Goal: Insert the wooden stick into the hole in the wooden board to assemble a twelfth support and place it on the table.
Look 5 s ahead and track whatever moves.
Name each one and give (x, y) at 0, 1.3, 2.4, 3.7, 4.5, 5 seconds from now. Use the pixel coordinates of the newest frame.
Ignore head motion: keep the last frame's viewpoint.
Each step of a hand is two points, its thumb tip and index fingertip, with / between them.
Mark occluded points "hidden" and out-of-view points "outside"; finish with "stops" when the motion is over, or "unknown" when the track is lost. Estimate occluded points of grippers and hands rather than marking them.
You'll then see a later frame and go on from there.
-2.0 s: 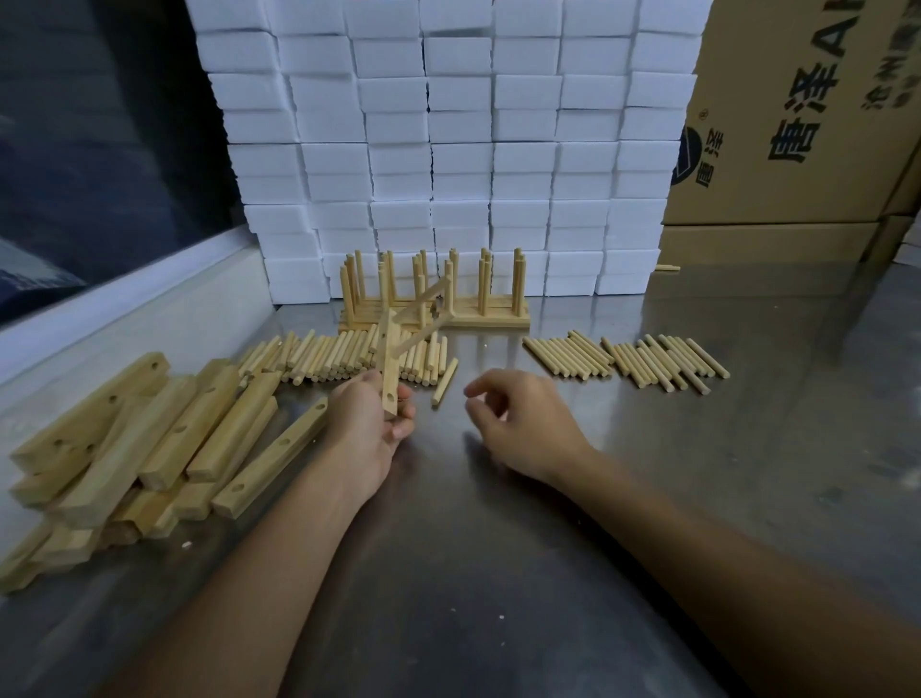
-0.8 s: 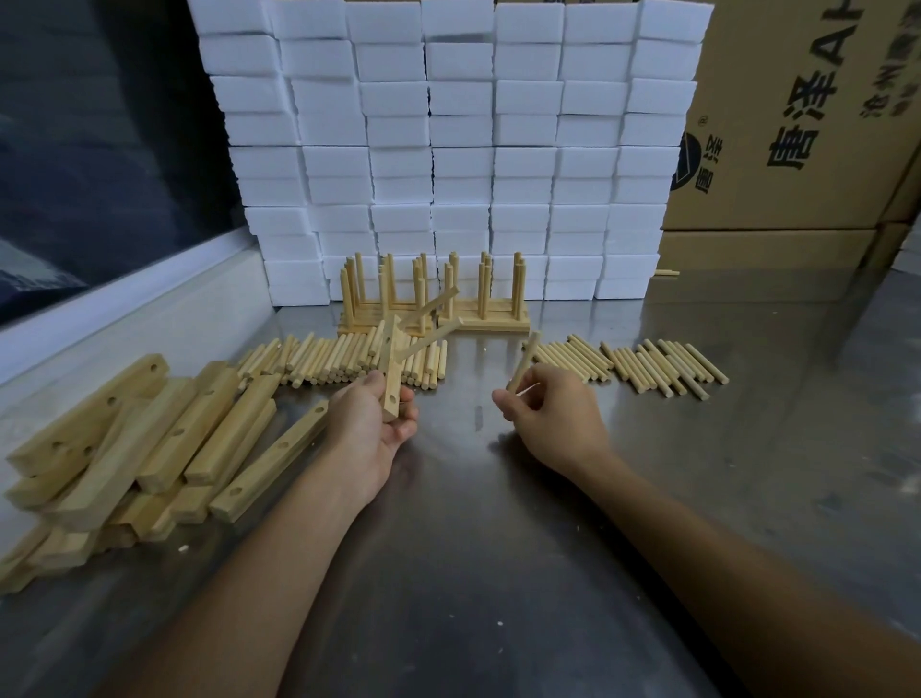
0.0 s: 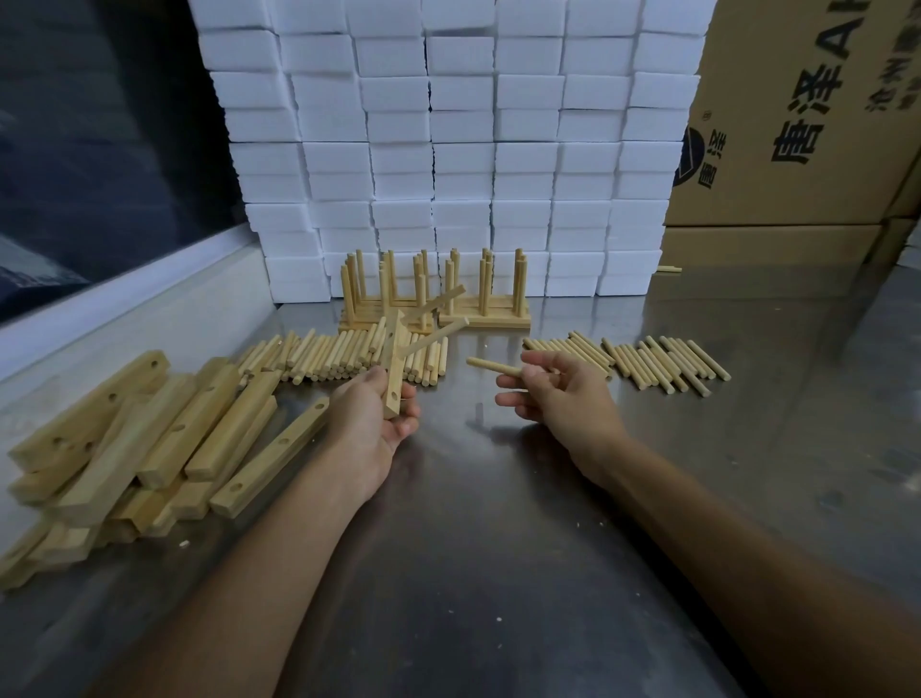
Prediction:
wooden board with two pegs already fitted: (396, 367) (399, 363) (398, 355) (429, 356) (432, 360) (420, 369)
wooden stick: (502, 368) (475, 352) (447, 385) (458, 399) (491, 376) (499, 344)
left hand: (378, 371)/(399, 373) (383, 370)/(405, 375) (389, 350)/(427, 375) (410, 352)/(433, 390) (431, 356)/(454, 374) (453, 377)/(458, 379)
right hand: (527, 367)/(516, 359) (503, 362)/(502, 360) (461, 384)/(450, 382) (443, 392)/(460, 415) (478, 362)/(475, 386) (473, 367)/(471, 385)

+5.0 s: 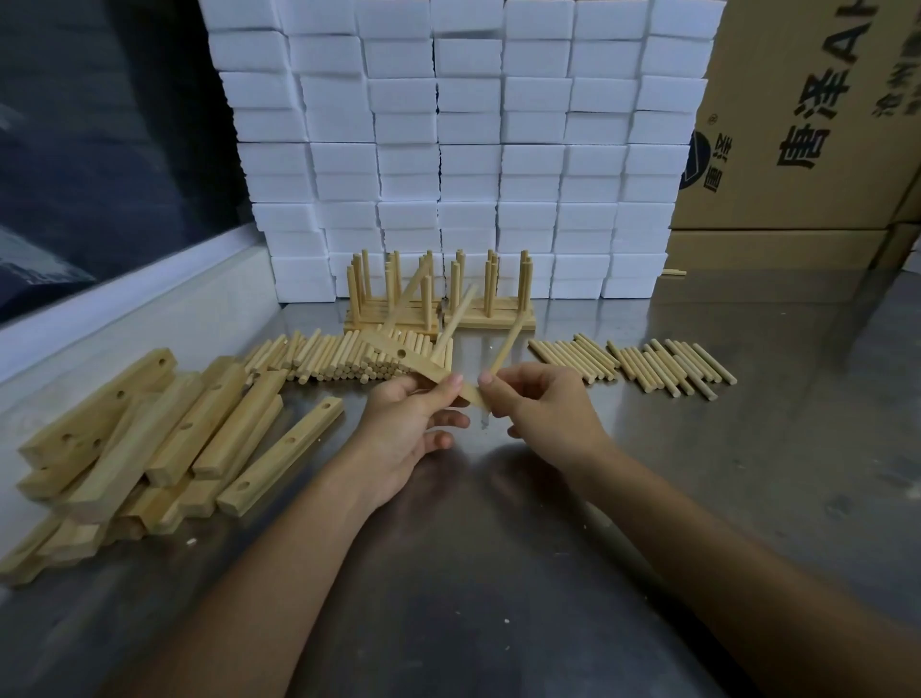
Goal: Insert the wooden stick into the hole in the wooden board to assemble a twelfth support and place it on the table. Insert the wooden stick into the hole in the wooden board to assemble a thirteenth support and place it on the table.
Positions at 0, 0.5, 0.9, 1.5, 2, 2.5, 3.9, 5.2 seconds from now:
wooden board with two pegs already fitted: (427, 370) (449, 364) (498, 320) (486, 325) stops
wooden stick: (507, 345) (528, 337) (562, 287) (526, 294) stops
wooden board with holes: (281, 456) (281, 456) (281, 456) (281, 456) (281, 456) (281, 456) (408, 408) (422, 407)
wooden stick: (547, 358) (547, 358) (547, 358) (547, 358) (547, 358) (547, 358) (541, 371) (514, 358)
left hand: (460, 378)/(464, 380) (452, 375)/(450, 383) (441, 403)/(438, 412) (434, 399)/(432, 412) (434, 398)/(434, 412) (422, 390)/(422, 406) (394, 364)/(416, 378) (420, 358)/(444, 364)
right hand: (480, 368)/(478, 386) (508, 376)/(502, 383) (549, 321)/(547, 333) (524, 327)/(534, 328) (533, 311)/(532, 324) (550, 358)/(548, 368) (531, 377)/(545, 385) (514, 353)/(498, 349)

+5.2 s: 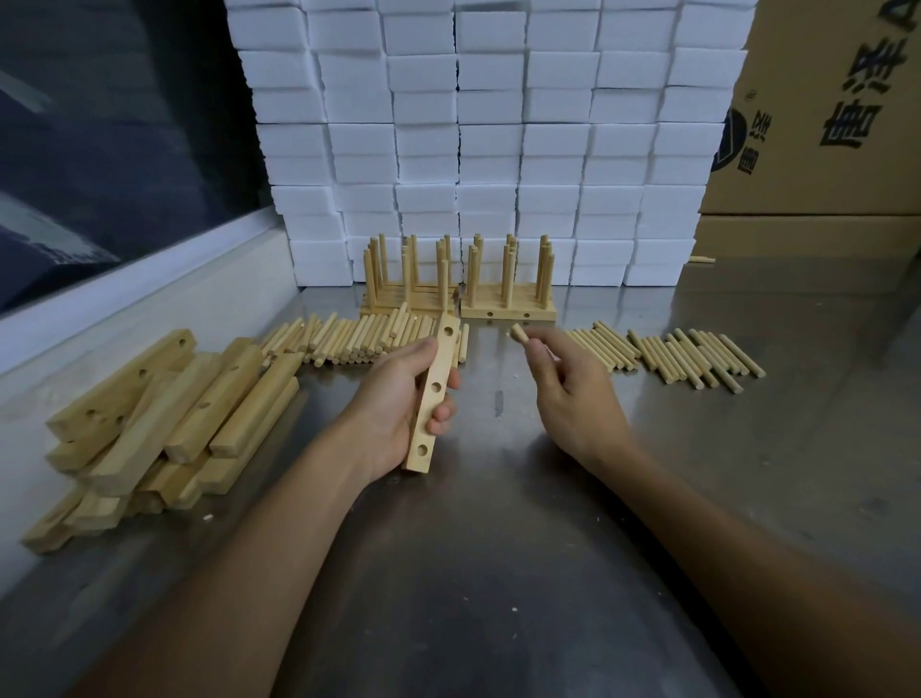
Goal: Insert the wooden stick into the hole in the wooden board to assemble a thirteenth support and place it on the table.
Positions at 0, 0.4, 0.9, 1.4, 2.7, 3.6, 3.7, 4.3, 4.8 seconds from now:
wooden board with holes: (435, 393) (441, 393) (449, 399) (456, 392) (459, 397) (402, 389) (403, 385) (412, 388) (424, 377)
wooden stick: (530, 345) (522, 353) (504, 354) (512, 360) (527, 372) (441, 316) (434, 310) (418, 296) (436, 291)
wooden stick: hidden hidden hidden hidden (561, 351) (554, 368) (551, 377) (558, 332) (558, 345)
left hand: (434, 344)/(459, 349) (445, 344)/(470, 347) (470, 347)/(479, 326) (475, 355)/(481, 319) (491, 367)/(492, 320) (406, 365)/(417, 354) (404, 360)/(416, 350) (412, 356)/(427, 352) (431, 361)/(440, 357)
right hand: (530, 339)/(514, 336) (516, 347)/(511, 335) (503, 356)/(497, 343) (526, 371)/(517, 368) (524, 355)/(503, 379) (557, 376)/(571, 379) (560, 382)/(571, 365) (549, 347)/(553, 358) (571, 352)/(550, 333)

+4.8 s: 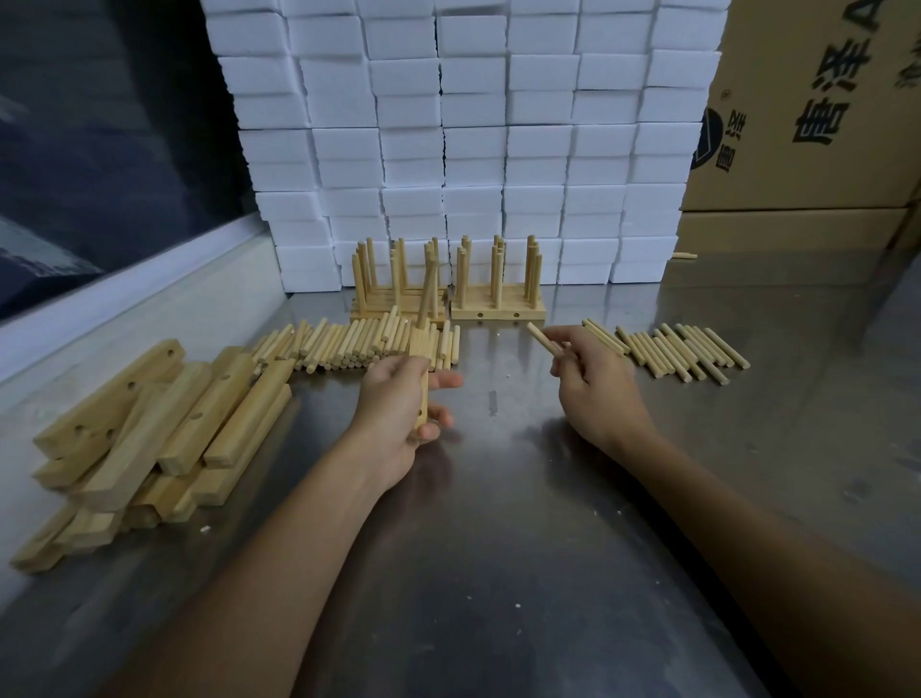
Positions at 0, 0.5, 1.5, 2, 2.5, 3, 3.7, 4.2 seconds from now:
wooden board with holes: (419, 380) (435, 373) (478, 358) (481, 359) (485, 363) (472, 362) (409, 370) (411, 369)
wooden stick: (427, 294) (458, 289) (545, 329) (549, 335) (551, 342) (534, 339) (424, 295) (432, 295)
wooden stick: (550, 344) (543, 357) (510, 372) (511, 372) (514, 379) (512, 379) (428, 322) (434, 326)
wooden stick: hidden hidden hidden hidden hidden (571, 347) (571, 347) (564, 367)
left hand: (425, 363)/(434, 359) (440, 369)/(445, 366) (482, 385)/(506, 351) (480, 385)/(516, 360) (483, 386)/(520, 363) (474, 382)/(487, 374) (411, 374)/(424, 369) (412, 373)/(428, 370)
right hand: (562, 350)/(541, 332) (535, 352)/(526, 329) (500, 368)/(493, 360) (498, 361)/(501, 371) (502, 360)/(497, 385) (519, 352)/(503, 382) (554, 356)/(564, 355) (572, 366)/(580, 371)

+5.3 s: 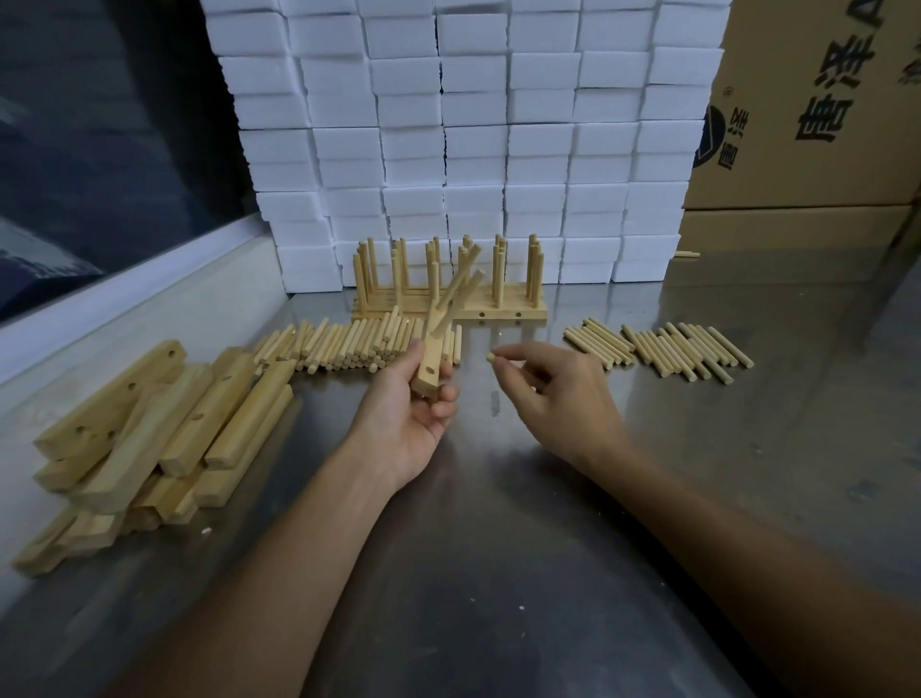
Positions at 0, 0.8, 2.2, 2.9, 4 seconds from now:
wooden stick: (460, 275) (477, 284) (479, 289) (484, 296) (428, 294)
wooden stick: (460, 299) (469, 326) (477, 335) (483, 342) (475, 318)
wooden stick: (508, 367) (456, 398) (467, 393) (478, 395) (524, 343)
left hand: (427, 340)/(449, 350) (426, 366)/(451, 369) (423, 349)/(445, 378) (420, 351)/(445, 382) (467, 366)/(474, 369)
right hand: (502, 357)/(495, 351) (451, 397)/(437, 387) (457, 384)/(466, 398) (478, 369)/(479, 411) (495, 374)/(495, 388)

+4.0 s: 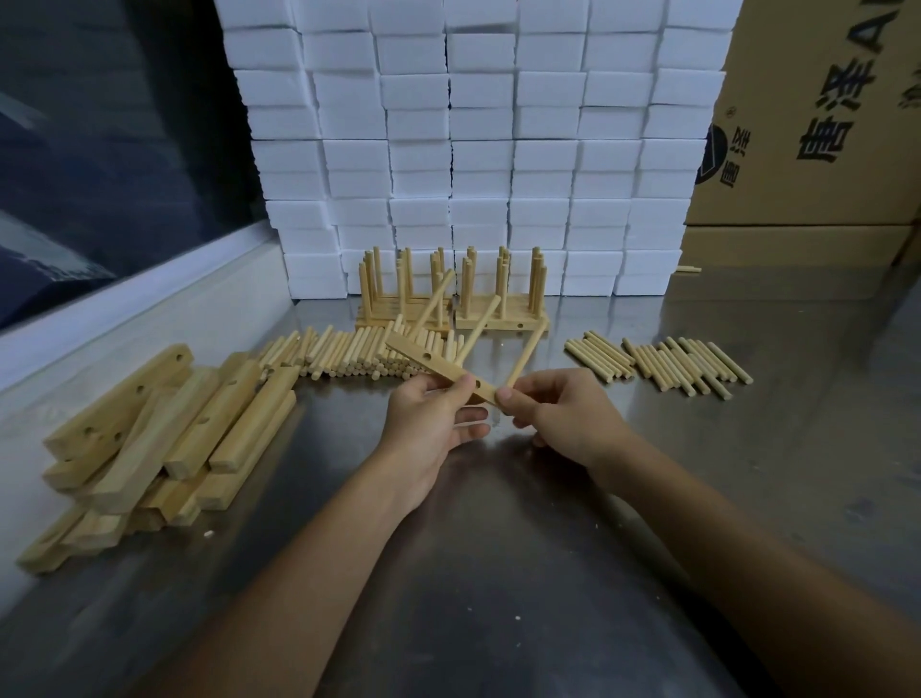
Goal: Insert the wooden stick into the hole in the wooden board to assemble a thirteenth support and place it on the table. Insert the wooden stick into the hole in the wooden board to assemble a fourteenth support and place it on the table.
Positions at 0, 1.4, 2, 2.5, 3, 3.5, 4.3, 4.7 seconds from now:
wooden board with holes: (443, 368) (501, 331) stops
wooden stick: (432, 305) (466, 298) stops
wooden stick: (478, 330) (504, 298) stops
wooden stick: (525, 355) (542, 297) stops
wooden board with holes: (255, 417) (255, 417) (255, 417) (255, 417) (255, 419) (335, 380) (416, 397) (422, 400)
wooden stick: (587, 361) (587, 361) (587, 361) (587, 361) (587, 361) (587, 361) (587, 361) (569, 373)
left hand: (469, 376)/(475, 380) (413, 391)/(409, 399) (412, 397)/(416, 404) (337, 391)/(313, 380) (300, 397)/(315, 375) (358, 371)/(365, 329) (417, 371)/(418, 347) (426, 378)/(427, 354)
right hand: (496, 384)/(496, 399) (549, 319)/(552, 324) (556, 352)/(550, 359) (561, 352)/(554, 357) (569, 351)/(560, 356) (567, 353)/(558, 358) (570, 371)/(596, 385) (583, 376)/(593, 394)

